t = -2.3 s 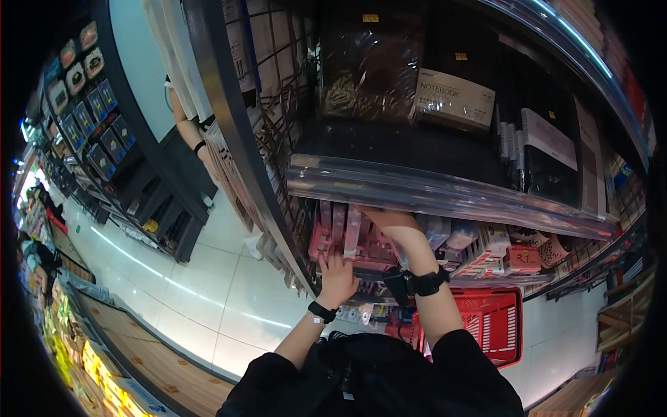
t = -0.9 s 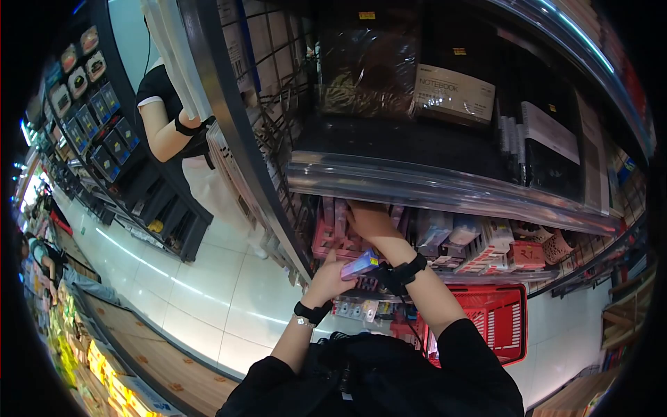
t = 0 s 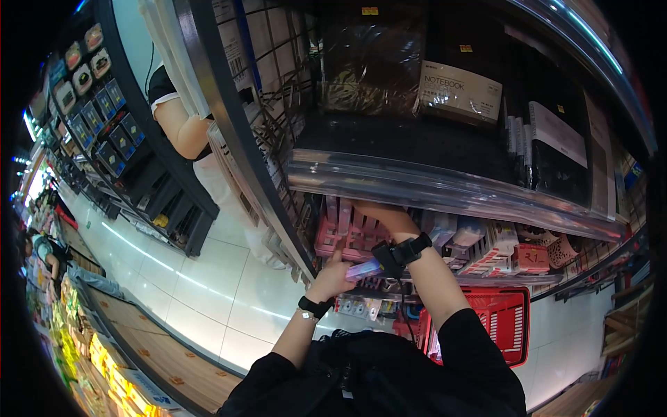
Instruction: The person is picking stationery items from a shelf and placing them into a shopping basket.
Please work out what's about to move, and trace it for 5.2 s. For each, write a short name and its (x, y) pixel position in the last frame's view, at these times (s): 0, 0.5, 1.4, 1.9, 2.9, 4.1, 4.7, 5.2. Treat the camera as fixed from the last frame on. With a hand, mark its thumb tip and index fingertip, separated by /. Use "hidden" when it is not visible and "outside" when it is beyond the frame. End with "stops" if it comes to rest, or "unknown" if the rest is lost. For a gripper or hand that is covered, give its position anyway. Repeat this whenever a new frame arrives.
bunch of pink-purple pen packs: (364, 270) (365, 270) (366, 273) (366, 275) (365, 281) (396, 333) (423, 360) (482, 374)
left hand: (352, 283)/(355, 267) (352, 281)/(355, 266) (350, 282)/(353, 270) (349, 283)/(353, 271) (360, 289)/(360, 270) (398, 338)/(410, 326) (420, 363)/(426, 363) (484, 370)/(485, 373)
right hand: (348, 187)/(347, 175) (353, 186)/(353, 176) (349, 187)/(353, 173) (343, 196)/(348, 175) (347, 204)/(358, 183) (416, 319)/(426, 316) (446, 343)/(449, 341) (502, 352)/(497, 348)

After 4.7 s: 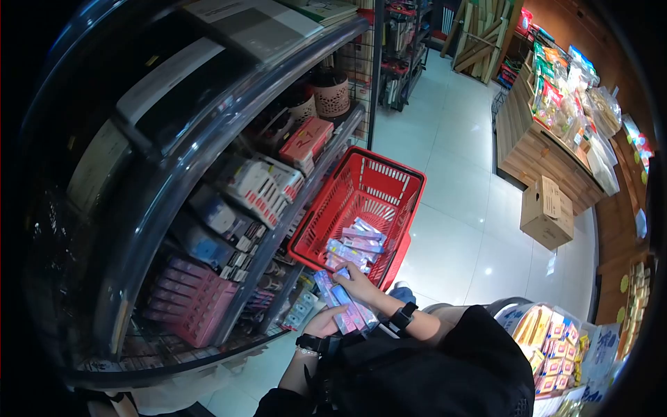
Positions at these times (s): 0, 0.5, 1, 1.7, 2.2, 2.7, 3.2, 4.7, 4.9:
bunch of pink-purple pen packs: (342, 300) (399, 238) (374, 257) (356, 241) (343, 250) (340, 251) (346, 258) stops
left hand: (345, 304)/(351, 295) (395, 236)/(401, 233) (367, 255)/(371, 254) (354, 233)/(357, 235) (349, 243)/(348, 252) (340, 245)/(338, 251) (335, 265)/(317, 274) (335, 268)/(323, 276) (334, 269)/(323, 276)
right hand: (333, 274)/(336, 267) (387, 210)/(381, 212) (395, 220)/(398, 220) stops

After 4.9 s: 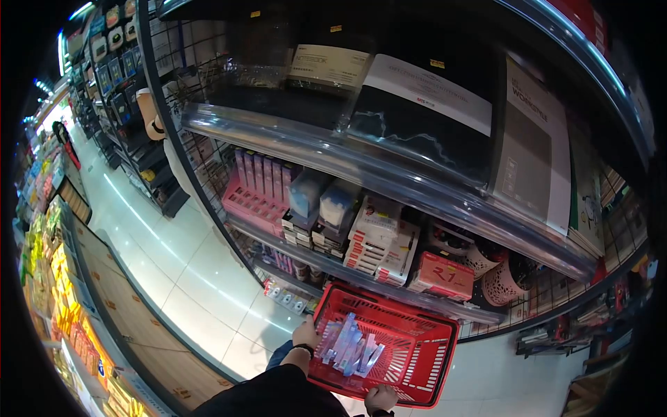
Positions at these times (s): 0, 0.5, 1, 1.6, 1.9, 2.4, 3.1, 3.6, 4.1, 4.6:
left hand: (319, 330)/(309, 319) (317, 330)/(310, 317) (309, 311)/(304, 308) (277, 210)/(279, 193) (270, 174)/(273, 153) (281, 181)/(291, 161) (286, 177)/(294, 160) (285, 169)/(293, 155) (264, 155)/(267, 141) (270, 177)/(272, 151)
right hand: (376, 387)/(378, 388) (376, 387)/(378, 388) (376, 386)/(379, 388) (382, 378)/(379, 379) (376, 378)/(375, 380) (302, 282)/(301, 273) (268, 243)/(272, 220) stops

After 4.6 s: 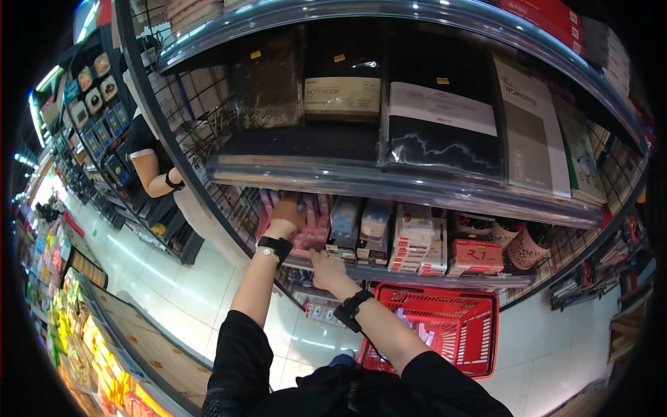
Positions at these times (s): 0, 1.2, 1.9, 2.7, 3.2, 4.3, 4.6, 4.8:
pair of pink-purple pen packs: hidden hidden (280, 258) (399, 329) (402, 342) (439, 354) (425, 347) (421, 346)
left hand: (303, 208)/(298, 183) (310, 196)/(307, 183) (254, 240)/(259, 218) (403, 301)/(413, 295) (406, 318)/(416, 320) (377, 342)/(382, 330) (372, 352)/(374, 336) (370, 358)/(377, 342)
right hand: (319, 273)/(313, 246) (316, 274)/(314, 247) (315, 271)/(315, 248) (411, 342)/(394, 340) (403, 357)/(402, 349) (432, 362)/(439, 361) (421, 355)/(429, 353) (413, 353)/(422, 351)

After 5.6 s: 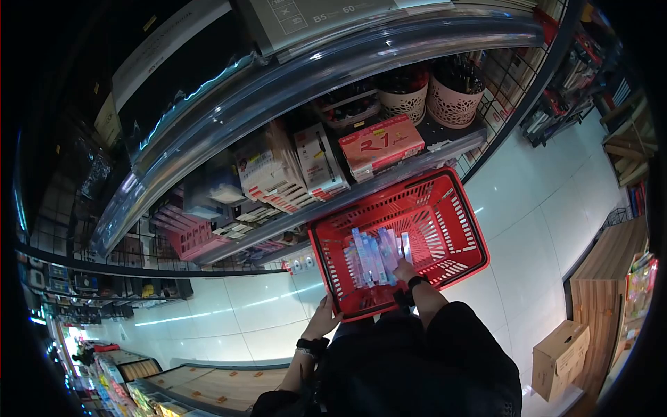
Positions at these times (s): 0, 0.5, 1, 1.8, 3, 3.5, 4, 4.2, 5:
left hand: (343, 312)/(328, 289) (343, 310)/(328, 289) (342, 306)/(333, 292) (334, 268)/(320, 261) (332, 269)/(313, 262) (331, 270)/(312, 265) (334, 271)/(315, 264) (332, 269)/(314, 262) (274, 272)/(273, 270)
right hand: (392, 269)/(398, 259) (412, 279)/(416, 273) (415, 280)/(418, 278) stops

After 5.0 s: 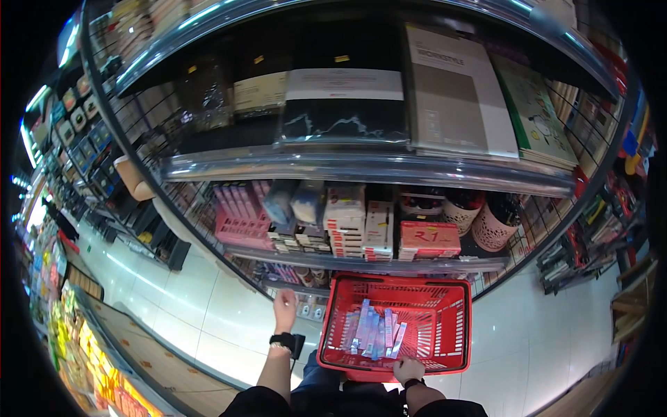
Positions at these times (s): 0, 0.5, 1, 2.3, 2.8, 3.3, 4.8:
left hand: (291, 293)/(292, 292) (224, 220)/(220, 210) (243, 199)/(244, 180) (234, 184)/(237, 177) (235, 186)/(233, 179) (243, 191)/(239, 179) (339, 302)/(342, 290)
right hand: (397, 360)/(402, 361) (351, 340)/(356, 343) (247, 246)/(249, 233) (255, 248)/(258, 230) (257, 247)/(258, 233) (257, 250)/(259, 232) (323, 341)/(329, 333)

